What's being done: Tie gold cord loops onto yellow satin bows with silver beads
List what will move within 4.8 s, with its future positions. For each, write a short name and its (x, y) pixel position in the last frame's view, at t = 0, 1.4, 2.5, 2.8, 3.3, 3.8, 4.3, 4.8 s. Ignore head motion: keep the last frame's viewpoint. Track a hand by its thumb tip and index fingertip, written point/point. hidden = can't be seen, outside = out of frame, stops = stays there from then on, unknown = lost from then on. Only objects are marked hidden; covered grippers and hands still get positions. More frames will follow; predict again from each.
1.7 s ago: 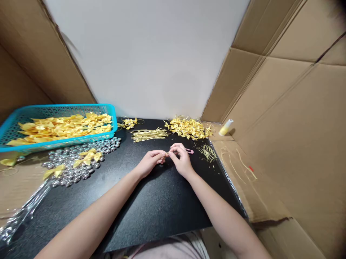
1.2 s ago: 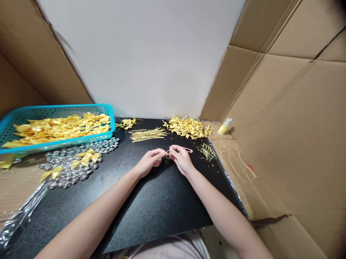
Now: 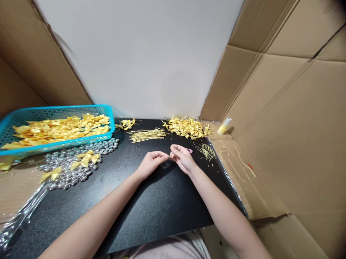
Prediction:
right hand: (171, 148)/(172, 149) (171, 153)/(172, 148) (170, 148)/(171, 149) (173, 147)/(173, 148) (168, 151)/(169, 152) (167, 152)/(167, 153) (168, 154)/(166, 156) (169, 154)/(169, 157)

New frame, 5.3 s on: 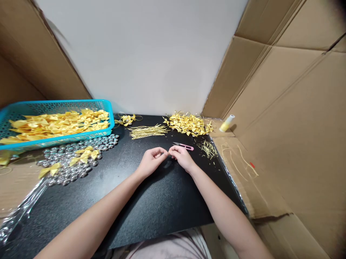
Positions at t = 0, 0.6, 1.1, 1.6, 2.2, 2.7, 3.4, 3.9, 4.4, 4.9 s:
gold cord: (169, 155) (165, 150) (165, 151) (167, 150) (170, 148) (170, 149) (172, 148) (169, 147) (168, 151) (170, 155)
left hand: (169, 154)/(168, 158) (166, 149)/(166, 153) (167, 150)/(167, 155) (168, 150)/(168, 155) (169, 151)/(168, 155) (168, 151)/(167, 155) (170, 151)/(169, 156) (170, 151)/(170, 148) (169, 152)/(168, 157) (170, 156)/(170, 162)
right hand: (170, 153)/(169, 154) (166, 154)/(165, 151) (165, 152)/(164, 149) (169, 148)/(168, 148) (172, 145)/(172, 146) (174, 146)/(173, 141) (176, 147)/(175, 150) (169, 147)/(168, 150) (175, 150)/(175, 144) (181, 148)/(181, 148)

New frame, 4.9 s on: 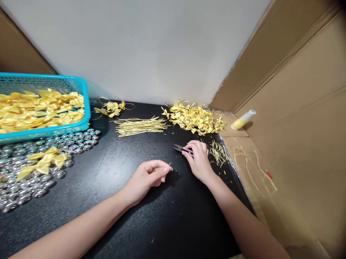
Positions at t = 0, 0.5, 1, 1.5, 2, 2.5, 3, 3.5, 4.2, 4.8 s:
gold cord: (170, 165) (169, 166) (168, 167) (171, 170) (180, 219) hidden (68, 205) (132, 238) (165, 222) outside
pink thread snips: (185, 150) (182, 164) (181, 166) (185, 154) (187, 150) (192, 152) stops
left hand: (171, 169)/(170, 173) (168, 168)/(166, 174) (169, 168)/(164, 176) (169, 168)/(168, 175) (192, 226)/(191, 233) unknown
right hand: (184, 151)/(184, 150) (180, 167)/(178, 164) (179, 168)/(178, 168) (184, 157)/(183, 154) (187, 152)/(186, 150) (114, 211)/(114, 179) (109, 212)/outside (156, 173)/(151, 192) (155, 194)/(136, 191) (152, 241)/(130, 227)

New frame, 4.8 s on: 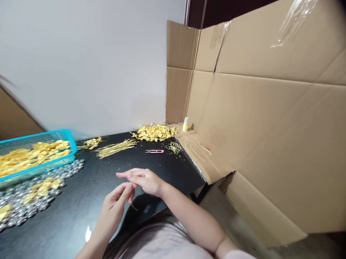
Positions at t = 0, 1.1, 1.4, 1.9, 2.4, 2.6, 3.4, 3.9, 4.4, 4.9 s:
gold cord: (132, 204) (195, 149) (196, 150) (171, 162) (123, 184) (118, 180) (142, 173) stops
yellow satin bow: hidden hidden hidden hidden hidden hidden (59, 169) (130, 163) (132, 167) (130, 170)
left hand: (132, 186)/(135, 193) (156, 207)/(155, 213) (154, 204)/(154, 211) (144, 180)/(144, 172) (121, 180)/(122, 187) (116, 179)/(120, 184) (67, 168)/(65, 169) (128, 165)/(132, 166) (131, 168)/(132, 173) (132, 170)/(132, 176)
right hand: (124, 176)/(114, 179) (190, 141)/(190, 141) (190, 140)/(189, 140) (165, 143)/(160, 146) (116, 189)/(120, 199) (117, 181)/(117, 187) (138, 163)/(140, 167) (135, 163)/(136, 165) (134, 164)/(134, 163) (132, 166)/(132, 167)

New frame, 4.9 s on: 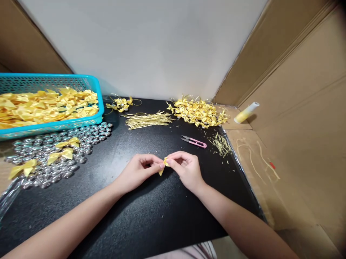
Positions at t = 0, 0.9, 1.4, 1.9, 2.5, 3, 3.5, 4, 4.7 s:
gold cord: (179, 173) (181, 172) (170, 163) (167, 169) (167, 172) (166, 172) (166, 175) stops
yellow satin bow: (164, 165) (163, 164) (165, 162) (163, 165) (162, 167) (163, 168) (162, 170) (162, 173) (162, 173)
left hand: (166, 165)/(164, 171) (161, 164)/(160, 165) (164, 167)/(163, 159) (161, 171)/(163, 161) (160, 173)/(164, 163) (160, 174)/(165, 164) (160, 175)/(165, 166) (162, 179)/(165, 168) (161, 178)/(166, 170)
right hand: (167, 160)/(167, 162) (182, 158)/(180, 171) (174, 165)/(179, 177) (170, 173)/(177, 183) (170, 176)/(178, 185) (171, 177)/(178, 185) stops

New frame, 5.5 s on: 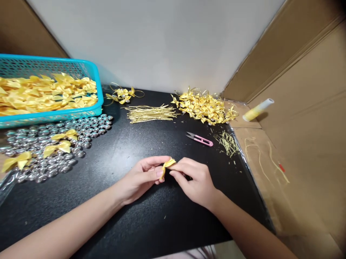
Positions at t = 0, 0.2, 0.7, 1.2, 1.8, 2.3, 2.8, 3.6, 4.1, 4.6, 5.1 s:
left hand: (164, 173)/(169, 161) (165, 171)/(167, 158) (167, 167)/(166, 157) (167, 169)/(168, 168) (162, 170)/(163, 171) (161, 169)/(162, 170) (160, 169)/(161, 171) (161, 180)/(170, 180) (169, 178)/(164, 171) (161, 169)/(163, 166) (164, 176)/(168, 164)
right hand: (172, 172)/(166, 175) (176, 170)/(173, 173) (170, 172)/(170, 175) (171, 173)/(173, 178) stops

